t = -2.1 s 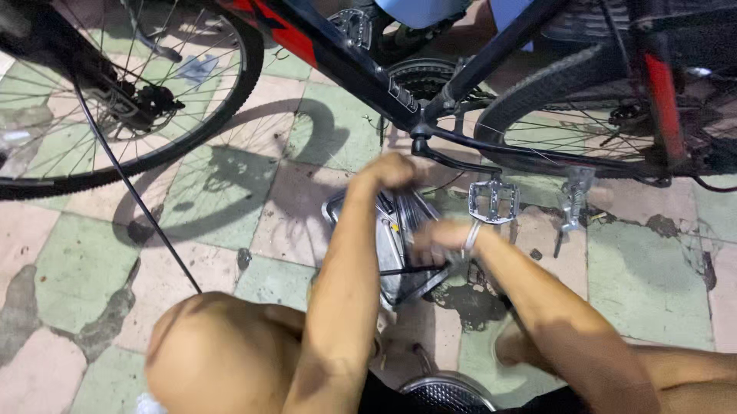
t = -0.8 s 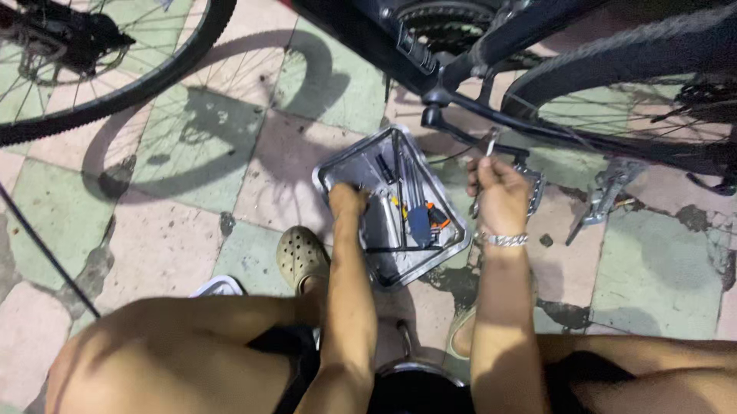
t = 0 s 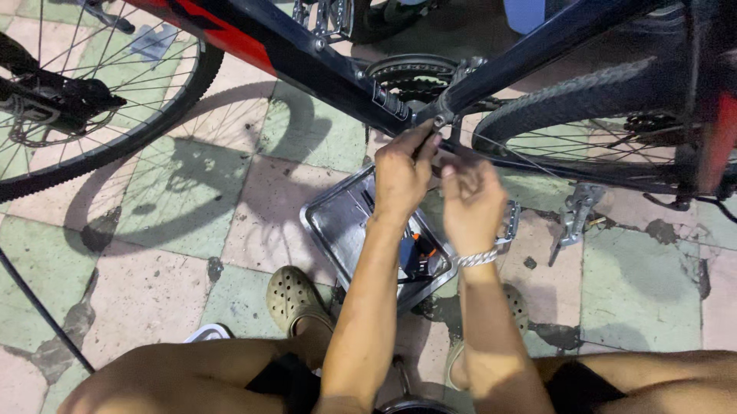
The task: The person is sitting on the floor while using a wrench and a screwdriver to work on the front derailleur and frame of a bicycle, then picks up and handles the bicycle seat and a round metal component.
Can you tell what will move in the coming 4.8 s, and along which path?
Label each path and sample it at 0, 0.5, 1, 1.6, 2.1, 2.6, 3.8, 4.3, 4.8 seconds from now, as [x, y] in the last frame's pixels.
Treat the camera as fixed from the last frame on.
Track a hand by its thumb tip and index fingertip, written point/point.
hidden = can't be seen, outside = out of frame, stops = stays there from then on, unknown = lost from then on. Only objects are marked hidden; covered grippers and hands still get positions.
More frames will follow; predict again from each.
small silver combination wrench: [428, 138] [426, 134] [399, 172] hidden hidden hidden [363, 248] stops
silver combination wrench: hidden hidden hidden hidden hidden hidden [444, 160] [450, 166] [432, 138]
left hand: [436, 136]/[433, 119] [434, 133]/[434, 126] [388, 149]/[397, 150] [378, 235]/[367, 237] [380, 237]/[364, 239] [376, 240]/[370, 230] [452, 192]/[451, 172] [453, 191]/[448, 172] [436, 147]/[429, 131]
right hand: [449, 171]/[461, 152] [461, 97]/[459, 86] [460, 109]/[471, 73] [451, 242]/[443, 221] [453, 249]/[445, 230] [455, 255]/[444, 239] [462, 165]/[457, 153] [449, 157]/[448, 157] [465, 148]/[462, 162]

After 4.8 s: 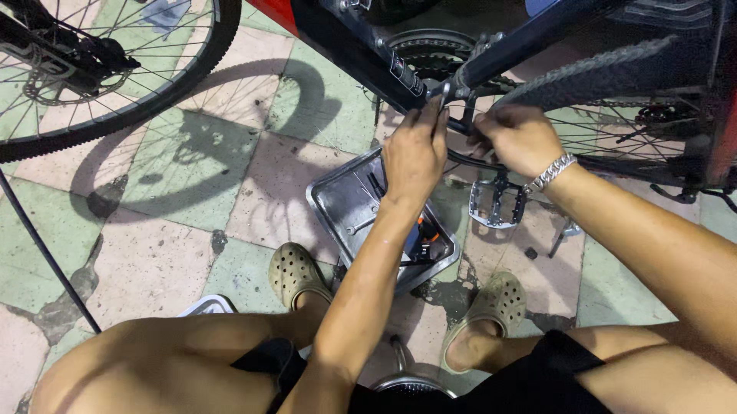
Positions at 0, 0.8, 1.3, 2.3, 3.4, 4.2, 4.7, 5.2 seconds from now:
silver combination wrench: [441, 106] [446, 110] [441, 114] [452, 147] [429, 152] [440, 149] [442, 167] [483, 197]
left hand: [445, 116]/[439, 98] [447, 120]/[440, 107] [449, 113]/[436, 120] [446, 108]/[438, 135] [441, 132]/[438, 128] [438, 66]/[444, 57] [437, 60]/[438, 57] [426, 60]/[429, 54]
right hand: [476, 117]/[471, 133] [467, 105]/[467, 111] [462, 112]/[457, 117] [460, 148]/[452, 164] [412, 175]/[408, 171] [442, 164]/[433, 164] [427, 182]/[422, 176] [465, 216]/[461, 206]

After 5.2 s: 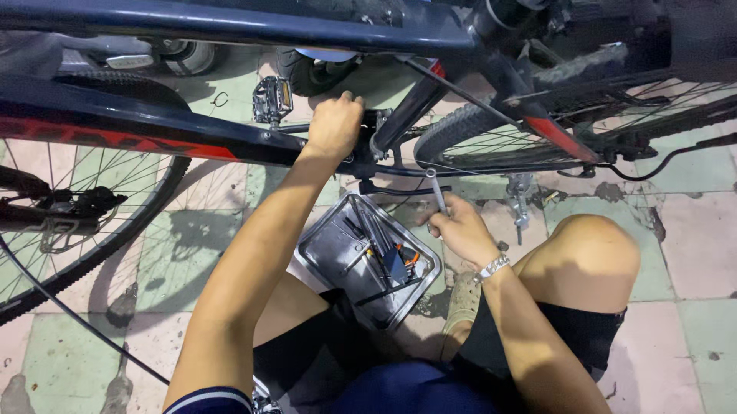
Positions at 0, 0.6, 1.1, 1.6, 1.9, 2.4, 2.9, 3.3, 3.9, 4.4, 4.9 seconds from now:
silver combination wrench: [439, 198] [437, 208] [438, 210] [453, 200] [446, 201] [439, 211] [427, 212] [419, 209] [421, 213] [411, 220] [420, 197]
bicycle crankset with pedals: [360, 147] [360, 147] [360, 147] [370, 148] [367, 147] [364, 152] [355, 148] [360, 150] [369, 146] [364, 151] [377, 157]
left hand: [353, 114]/[354, 109] [343, 110]/[344, 102] [339, 155]/[330, 155] [313, 124]/[312, 114] [297, 115]/[304, 104] [359, 133]/[362, 124] [410, 89]/[418, 90] [409, 56]/[410, 56] [420, 81]/[416, 84] [414, 70]/[406, 76] [353, 110]/[346, 117]
right hand: [431, 218]/[425, 212] [423, 224]/[425, 227] [424, 208]/[420, 235] [437, 192]/[433, 215] [432, 195]/[428, 215] [431, 213]/[440, 230] [426, 217]/[430, 216] [422, 216]/[424, 219] [422, 219]/[426, 220] [414, 223]/[419, 228] [421, 209]/[422, 218]

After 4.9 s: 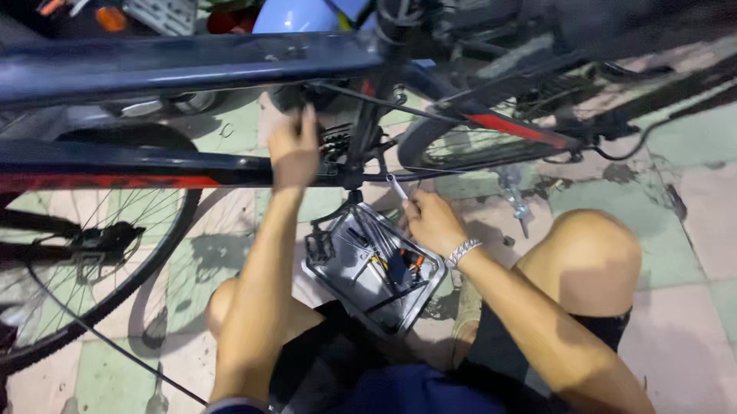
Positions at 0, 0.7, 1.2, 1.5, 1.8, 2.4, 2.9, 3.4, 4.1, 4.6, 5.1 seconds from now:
silver combination wrench: [401, 192] [371, 206] [377, 189] [378, 196] [368, 189] [373, 190] [369, 185] [373, 178] [372, 186] stops
left hand: [319, 117]/[316, 125] [380, 203]/[374, 192] [383, 188]/[385, 190] [381, 201]/[381, 198] [372, 193]/[367, 182] [378, 185]/[380, 184] [376, 187]/[371, 187] [377, 170]/[375, 171] [379, 177]/[373, 178] [381, 178]/[373, 178] [384, 177]/[380, 176]
right hand: [403, 204]/[408, 213] [394, 185]/[400, 157] [379, 167]/[391, 150] [384, 165]/[392, 140] [392, 169]/[394, 154] [390, 168]/[390, 167] [393, 169]/[390, 173] [397, 166]/[396, 168] [401, 169]/[396, 171] [405, 158]/[395, 159] [403, 151]/[396, 152]

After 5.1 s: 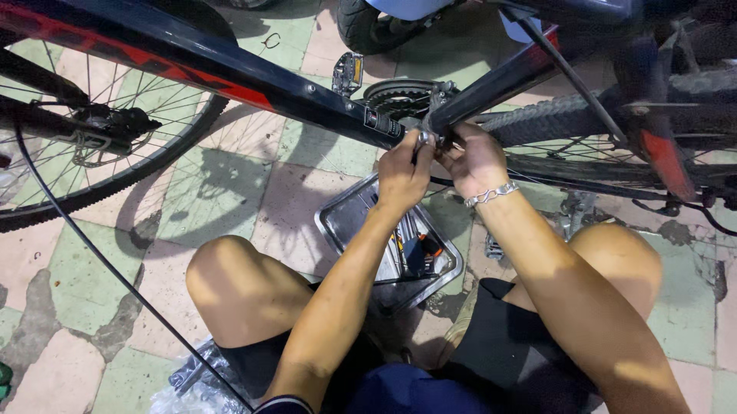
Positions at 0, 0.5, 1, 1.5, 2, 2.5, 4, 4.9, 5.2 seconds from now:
silver combination wrench: [417, 149] [410, 148] [412, 144] [409, 144] [406, 147] [399, 143] [400, 65] hidden hidden
old dusty front derailleur: [441, 93] [441, 93] [441, 93] [441, 93] [441, 93] [441, 93] [437, 81] [299, 271] [249, 270]
left hand: [431, 141]/[426, 138] [425, 137]/[419, 142] [424, 136]/[415, 135] [423, 136]/[418, 141] [419, 140]/[409, 133] [415, 132]/[406, 143] [412, 58]/[412, 55] [295, 271]/[285, 271] [298, 292]/[292, 281]
right hand: [456, 122]/[448, 120] [453, 130]/[450, 123] [450, 131]/[449, 121] [451, 130]/[450, 122] [450, 131]/[449, 122] [450, 131]/[450, 123] [465, 108]/[463, 91] [383, 292]/[377, 257] [357, 331]/[353, 315]

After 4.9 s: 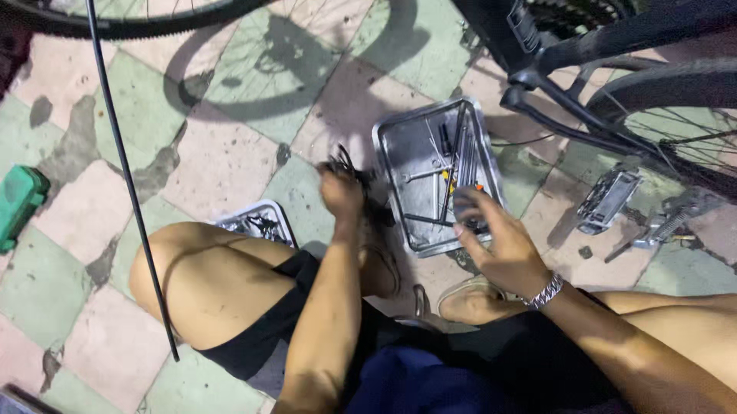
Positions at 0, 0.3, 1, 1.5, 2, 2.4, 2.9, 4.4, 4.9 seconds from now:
silver combination wrench: hidden hidden [197, 315] [238, 222] [175, 220] outside [459, 21] outside outside
old dusty front derailleur: [346, 170] [299, 151] [299, 151] [299, 151] [299, 151] [299, 151] hidden hidden hidden
new shiny black front derailleur: [263, 227] [263, 227] [263, 227] [321, 187] [350, 159] [461, 166] [527, 57] outside outside
small metal tray with bagged parts: [253, 228] [253, 228] [244, 268] [285, 208] [225, 179] stops
left hand: [340, 169]/[328, 165] [349, 191]/[343, 178] [204, 305]/[197, 311] [242, 224]/[234, 226] [189, 209]/[196, 207] [72, 150]/[99, 154] [477, 67]/[479, 66] outside outside
right hand: [459, 224]/[465, 182] [409, 253]/[405, 235] [276, 197]/[278, 154] [320, 189]/[326, 159] [351, 140]/[355, 147] [479, 144]/[471, 153] [582, 58]/[572, 80] [675, 86]/[657, 71] [697, 49]/[680, 38]

